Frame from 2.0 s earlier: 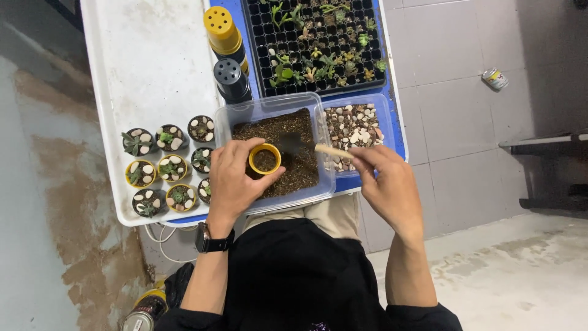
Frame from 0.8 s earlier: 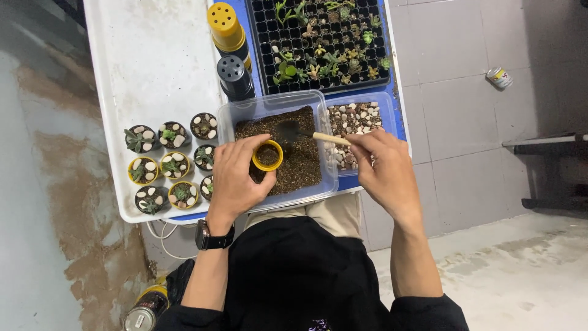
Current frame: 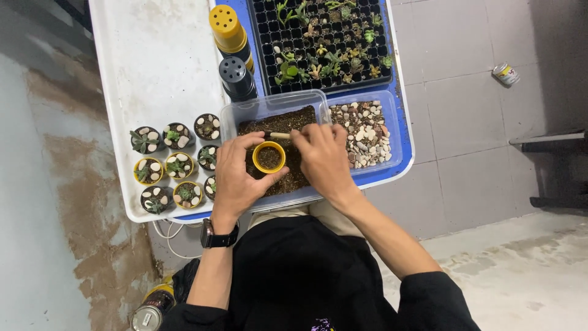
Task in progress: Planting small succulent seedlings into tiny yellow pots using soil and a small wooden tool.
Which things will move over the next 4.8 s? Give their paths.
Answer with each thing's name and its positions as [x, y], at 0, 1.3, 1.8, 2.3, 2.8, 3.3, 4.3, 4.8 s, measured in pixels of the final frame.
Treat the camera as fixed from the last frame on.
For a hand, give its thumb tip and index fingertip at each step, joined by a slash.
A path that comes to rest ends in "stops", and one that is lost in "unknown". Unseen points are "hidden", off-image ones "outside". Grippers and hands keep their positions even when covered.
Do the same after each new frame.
small yellow pot with soil: [268, 157] [265, 158] [260, 154] [255, 150] [249, 147] [245, 146] [249, 144] [249, 144]
mini trowel with wooden handle: [278, 135] [326, 147] [288, 184] [297, 169] [297, 168] [281, 169] [288, 165] [286, 179]
left hand: [289, 171]/[264, 139] [283, 169]/[258, 143] [279, 167]/[253, 134] [273, 160]/[246, 132] [262, 158]/[241, 128] [257, 158]/[233, 128] [267, 154]/[238, 125] [269, 155]/[238, 125]
right hand: [306, 141]/[293, 137] [350, 153]/[344, 149] [302, 185]/[305, 182] [313, 174]/[314, 169] [312, 171]/[314, 170] [295, 173]/[297, 169] [301, 161]/[306, 162] [299, 175]/[304, 173]

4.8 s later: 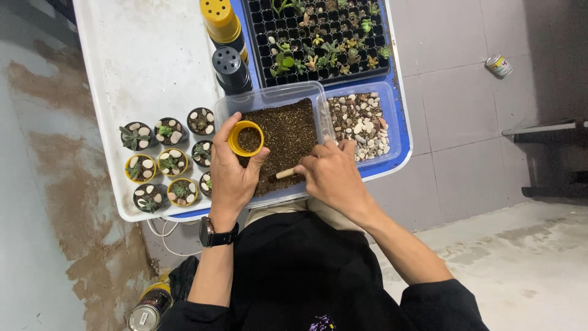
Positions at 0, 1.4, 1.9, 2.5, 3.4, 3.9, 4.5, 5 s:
small yellow pot with soil: [246, 139] [265, 147] [268, 152] [266, 152] [266, 148] [263, 142] [268, 148] [266, 154]
mini trowel with wooden handle: [284, 174] [322, 132] [315, 143] [320, 139] [317, 146] [319, 142] [316, 150] [328, 145]
left hand: [267, 150]/[234, 119] [280, 160]/[259, 130] [288, 163]/[266, 136] [260, 169]/[276, 141] [275, 159]/[273, 130] [269, 156]/[263, 124] [290, 164]/[261, 131] [290, 167]/[254, 144]
right hand: [297, 169]/[302, 168] [345, 136]/[347, 131] [348, 160]/[337, 149] [348, 160]/[339, 146] [345, 162]/[334, 148] [346, 161]/[337, 147] [344, 168]/[336, 153] [353, 167]/[347, 148]

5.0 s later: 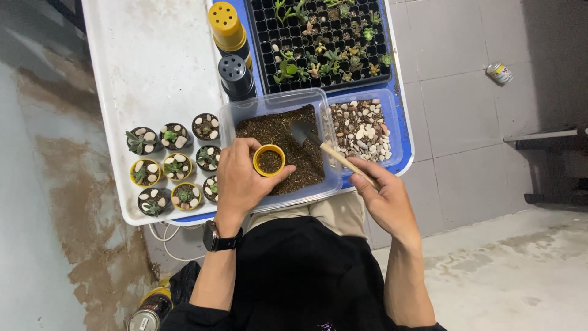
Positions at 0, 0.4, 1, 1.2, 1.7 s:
left hand: [293, 172]/[257, 150] [291, 173]/[270, 143] [272, 175]/[274, 140] [277, 173]/[273, 138] [290, 168]/[268, 139]

